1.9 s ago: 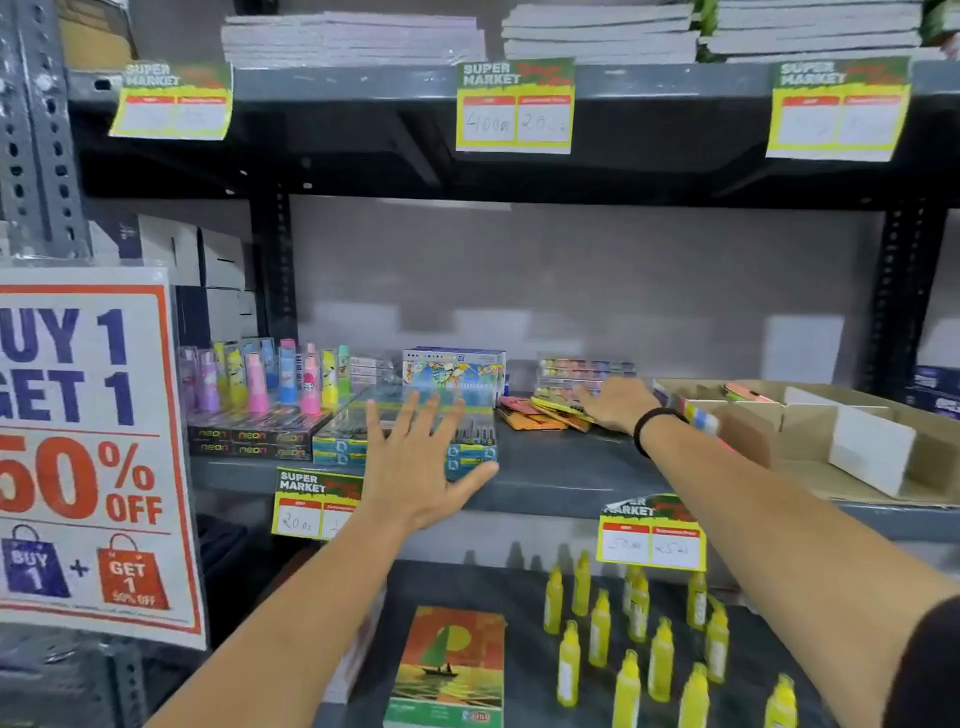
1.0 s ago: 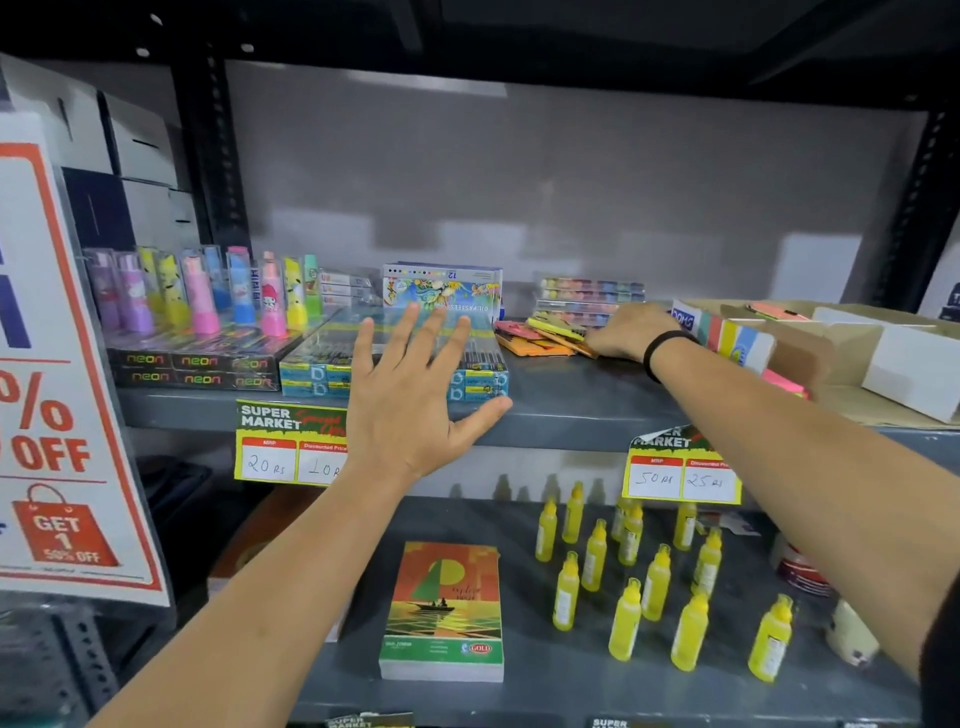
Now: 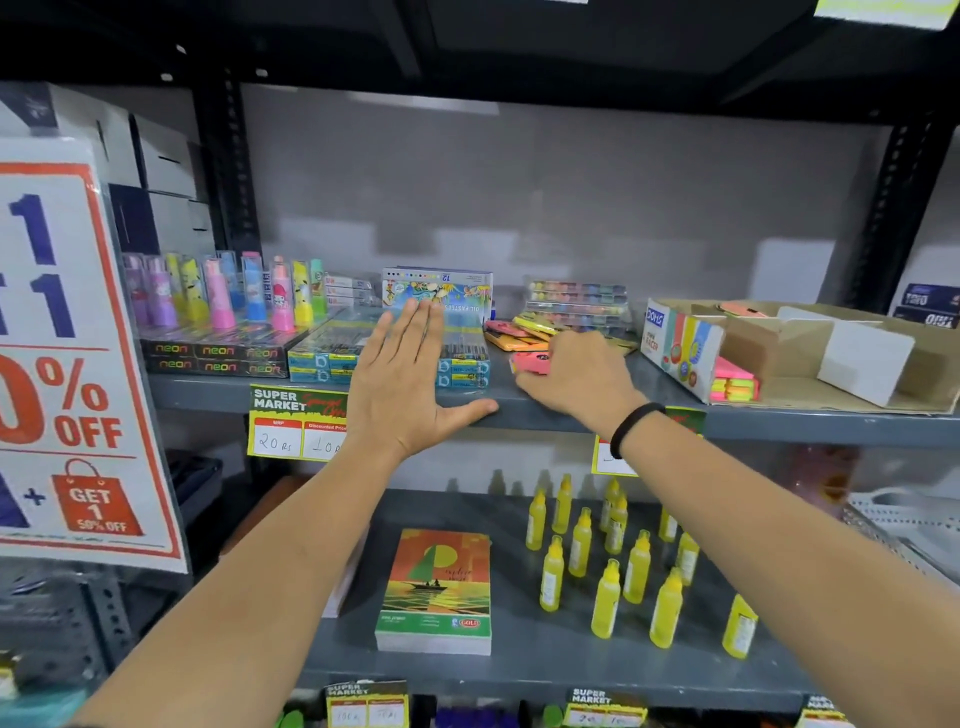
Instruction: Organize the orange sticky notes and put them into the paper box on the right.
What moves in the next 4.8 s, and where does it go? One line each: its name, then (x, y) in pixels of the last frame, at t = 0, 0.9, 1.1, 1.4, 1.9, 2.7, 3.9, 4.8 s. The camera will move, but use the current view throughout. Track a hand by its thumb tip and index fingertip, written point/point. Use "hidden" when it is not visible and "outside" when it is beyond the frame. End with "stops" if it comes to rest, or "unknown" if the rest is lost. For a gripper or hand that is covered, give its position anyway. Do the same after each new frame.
yellow sticky notes: (537, 326) (537, 326) (537, 326) hidden hidden (594, 372) (608, 377) (618, 372)
left hand: (494, 391)/(427, 313) (490, 391)/(425, 317) (490, 393)/(425, 314) (488, 392)/(425, 313) (487, 392)/(425, 314) (490, 390)/(424, 325) (487, 388)/(423, 329) (490, 388)/(425, 333)
right hand: (517, 362)/(555, 364) (509, 321)/(556, 364) (534, 284)/(566, 307) (493, 314)/(544, 305) (512, 314)/(540, 313) (579, 369)/(613, 377) (601, 357)/(600, 345) (575, 358)/(625, 361)

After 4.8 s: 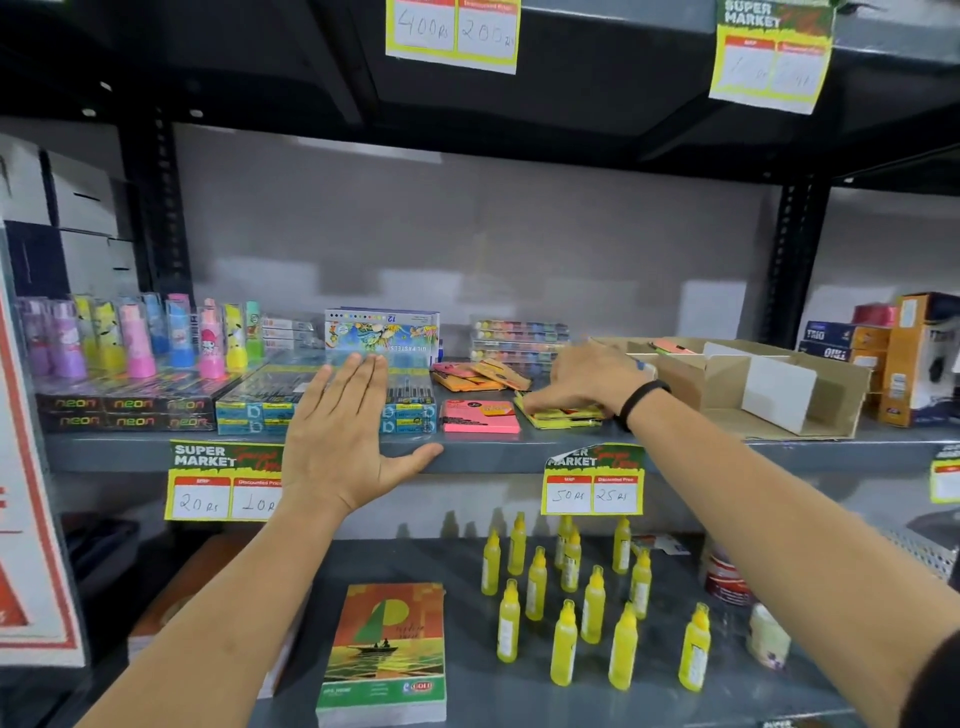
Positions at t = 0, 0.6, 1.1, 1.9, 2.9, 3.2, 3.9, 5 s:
pink sticky notes: (480, 416) (480, 416) (480, 416) (480, 416) (480, 416) (456, 418) (481, 413) (481, 413)
right hand: (521, 397)/(569, 399) (494, 364)/(523, 364) (491, 378)/(506, 372) (490, 364)/(527, 356) (455, 341)/(497, 345) (441, 387)/(481, 391) (515, 364)/(542, 363) (425, 366)/(472, 361)

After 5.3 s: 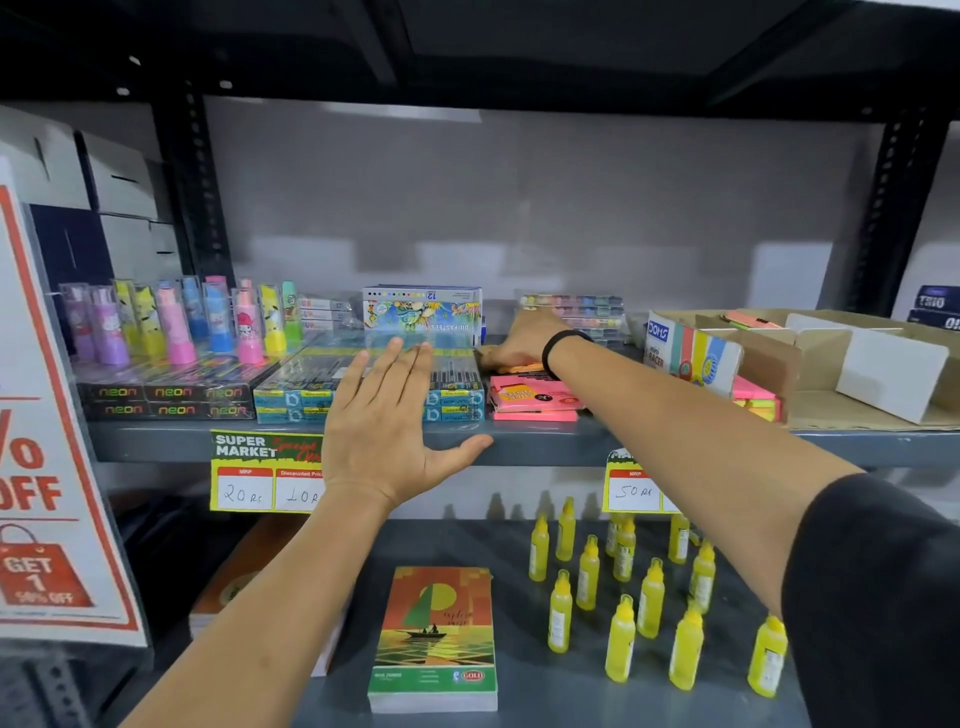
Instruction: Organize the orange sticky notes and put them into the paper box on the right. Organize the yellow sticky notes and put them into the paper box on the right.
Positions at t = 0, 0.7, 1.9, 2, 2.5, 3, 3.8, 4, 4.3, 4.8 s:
orange sticky notes: (518, 366) (538, 293) (847, 399) (851, 401) (900, 433) stops
yellow sticky notes: (633, 395) (633, 395) (633, 395) (633, 395) (633, 395) (606, 391) (609, 393) (625, 378) (792, 283) (894, 402)
right hand: (464, 354)/(514, 354) (505, 296)/(565, 293) (788, 395)/(839, 393) (793, 394)/(837, 406) (692, 314)/(735, 326) (588, 389)/(635, 393) (576, 395)/(626, 401) (590, 387)/(631, 391) (721, 313)/(751, 302) (821, 387)/(853, 386)

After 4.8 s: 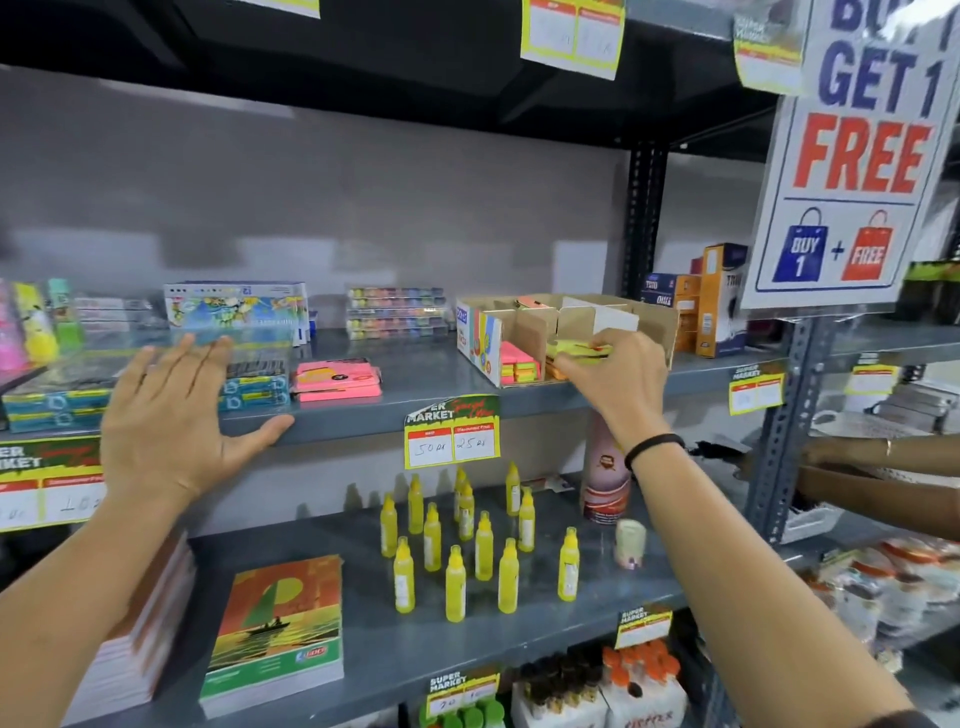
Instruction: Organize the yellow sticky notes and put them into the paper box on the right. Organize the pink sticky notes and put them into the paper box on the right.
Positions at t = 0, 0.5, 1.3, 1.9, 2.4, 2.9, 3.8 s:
pink sticky notes: (336, 380) (336, 380) (336, 380) (320, 376) (338, 371) (339, 334) (574, 345)
right hand: (557, 348)/(582, 346) (559, 358)/(593, 334) (325, 331)/(375, 313) (293, 387)/(325, 379) (314, 381)/(351, 361) (327, 348)/(346, 355) (558, 342)/(570, 336)

